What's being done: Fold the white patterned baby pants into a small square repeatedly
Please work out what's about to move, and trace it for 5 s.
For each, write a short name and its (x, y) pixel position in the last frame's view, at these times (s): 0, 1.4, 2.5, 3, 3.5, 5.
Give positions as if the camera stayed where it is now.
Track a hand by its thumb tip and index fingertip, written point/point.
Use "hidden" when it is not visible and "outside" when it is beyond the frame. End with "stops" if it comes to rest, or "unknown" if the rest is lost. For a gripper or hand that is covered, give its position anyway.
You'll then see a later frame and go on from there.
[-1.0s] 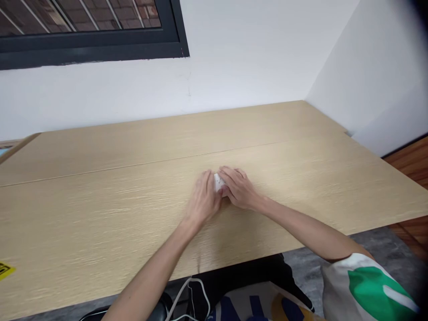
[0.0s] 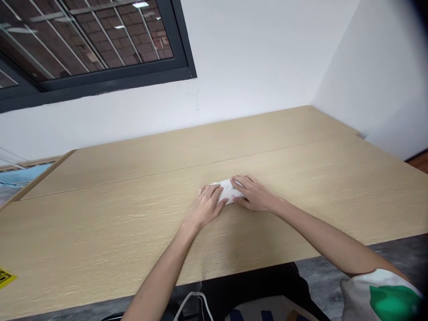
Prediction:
white patterned baby pants: (227, 192) (220, 183) (222, 182) (245, 197) outside outside
left hand: (225, 200)/(224, 188) (228, 199)/(226, 188) (216, 190)/(215, 189) (242, 204)/(237, 206) outside (391, 305)/(365, 286)
right hand: (234, 200)/(228, 181) (216, 171)/(212, 165) (223, 166)/(220, 159) (249, 186)/(250, 182) outside outside

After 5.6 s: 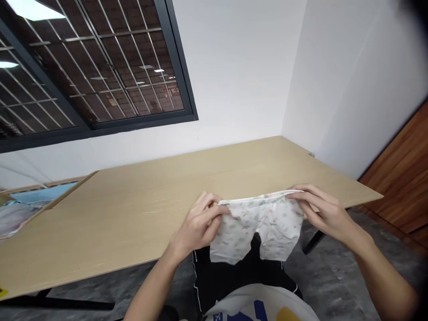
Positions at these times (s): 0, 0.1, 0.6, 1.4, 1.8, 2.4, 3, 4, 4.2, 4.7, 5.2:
white patterned baby pants: (256, 226) (244, 220) (225, 211) (217, 196) (214, 194) (214, 193) (202, 196) (200, 192) (200, 194) stops
left hand: (216, 212)/(230, 214) (204, 206)/(217, 204) (197, 188)/(199, 186) (207, 179)/(206, 176) (251, 207)/(242, 208) (244, 206)/(241, 211) (202, 209)/(199, 220) (203, 229)/(204, 219) (204, 232)/(205, 228) (204, 235)/(205, 221) (204, 235)/(204, 220)
right hand: (299, 203)/(287, 199) (282, 195)/(268, 192) (233, 177)/(226, 179) (223, 166)/(221, 166) (223, 166)/(223, 168) (222, 166)/(222, 166) (202, 166)/(201, 162) (181, 210)/(174, 207) (188, 228)/(178, 222) (193, 206)/(185, 200) (195, 189)/(191, 184)

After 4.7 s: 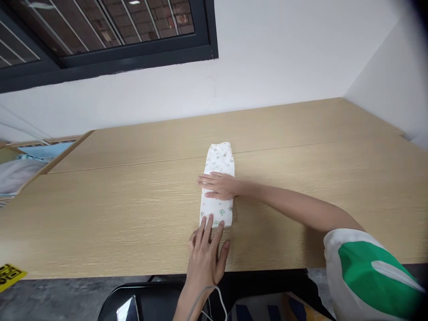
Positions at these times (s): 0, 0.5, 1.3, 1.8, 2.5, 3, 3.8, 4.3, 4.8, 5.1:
white patterned baby pants: (218, 184) (218, 184) (218, 185) (219, 185) (218, 185) (220, 181) (235, 206) (228, 184) stops
left hand: (221, 242)/(223, 223) (221, 242)/(223, 223) (222, 242)/(224, 223) (223, 241)/(224, 223) (210, 227)/(216, 219) (210, 216)/(212, 215) (217, 246)/(219, 236) (238, 219)/(233, 203) (240, 223)/(232, 209) (241, 223)/(234, 205)
right hand: (206, 196)/(196, 186) (209, 171)/(203, 161) (210, 157)/(207, 148) (210, 157)/(207, 148) (212, 180)/(210, 175) (226, 227)/(227, 219) (256, 238)/(249, 240) (230, 162)/(226, 164) (211, 212)/(198, 201) (213, 202)/(202, 192)

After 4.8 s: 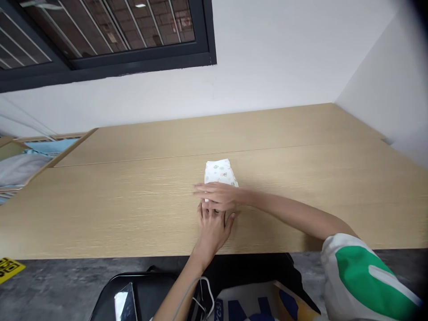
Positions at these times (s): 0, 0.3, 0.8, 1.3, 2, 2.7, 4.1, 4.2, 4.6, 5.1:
white patterned baby pants: (220, 178) (220, 179) (221, 183) (220, 181) (222, 180) (224, 172) (225, 173) (225, 173) (226, 167) (212, 160)
left hand: (231, 215)/(224, 202) (231, 215)/(226, 199) (232, 216)/(226, 197) (213, 205)/(216, 199) (213, 200)/(212, 193) (211, 172)/(210, 164) (226, 184)/(221, 169) (223, 183)/(221, 169) (217, 173)/(219, 169) (207, 170)/(204, 164)
right hand: (204, 203)/(193, 194) (207, 196)/(198, 187) (212, 169)/(206, 158) (229, 193)/(222, 183) (234, 186)/(231, 185) (233, 163)/(235, 159) (233, 180)/(227, 165) (237, 181)/(228, 165) (234, 169)/(230, 160) (212, 149)/(214, 142)

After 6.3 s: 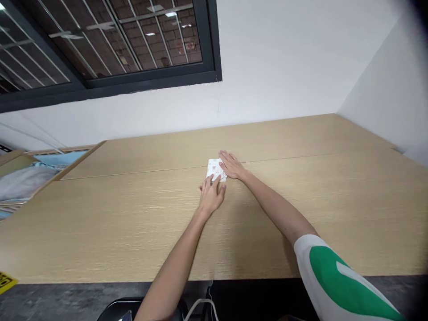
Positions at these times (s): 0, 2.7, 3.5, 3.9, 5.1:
white patterned baby pants: (217, 170) hidden (261, 234) (242, 223) (233, 191)

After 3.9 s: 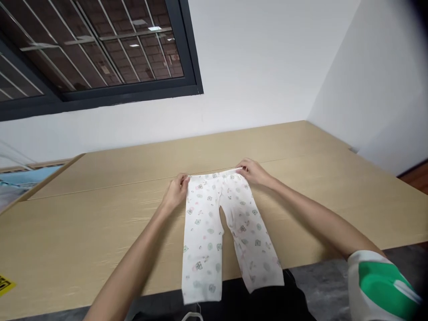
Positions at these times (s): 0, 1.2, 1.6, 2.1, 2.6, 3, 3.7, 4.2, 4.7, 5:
white patterned baby pants: (226, 226) (218, 197) (217, 197) (204, 200) (202, 205) (200, 201) (201, 202) (203, 204) (201, 204) (201, 200)
left hand: (188, 178)/(190, 177) (274, 227)/(258, 227) (261, 219)/(255, 230) (216, 229)/(214, 248) (185, 243)/(186, 254) (206, 255)/(207, 238) (207, 258)/(209, 238) (208, 259)/(209, 238) (202, 253)/(206, 236) (197, 243)/(202, 235)
right hand: (237, 169)/(235, 171) (227, 161)/(227, 160) (226, 160)/(225, 157) (204, 157)/(203, 151) (190, 167)/(190, 162) (172, 233)/(160, 223) (192, 217)/(181, 208) (193, 182)/(188, 174) (192, 183)/(186, 175) (203, 235)/(204, 228)

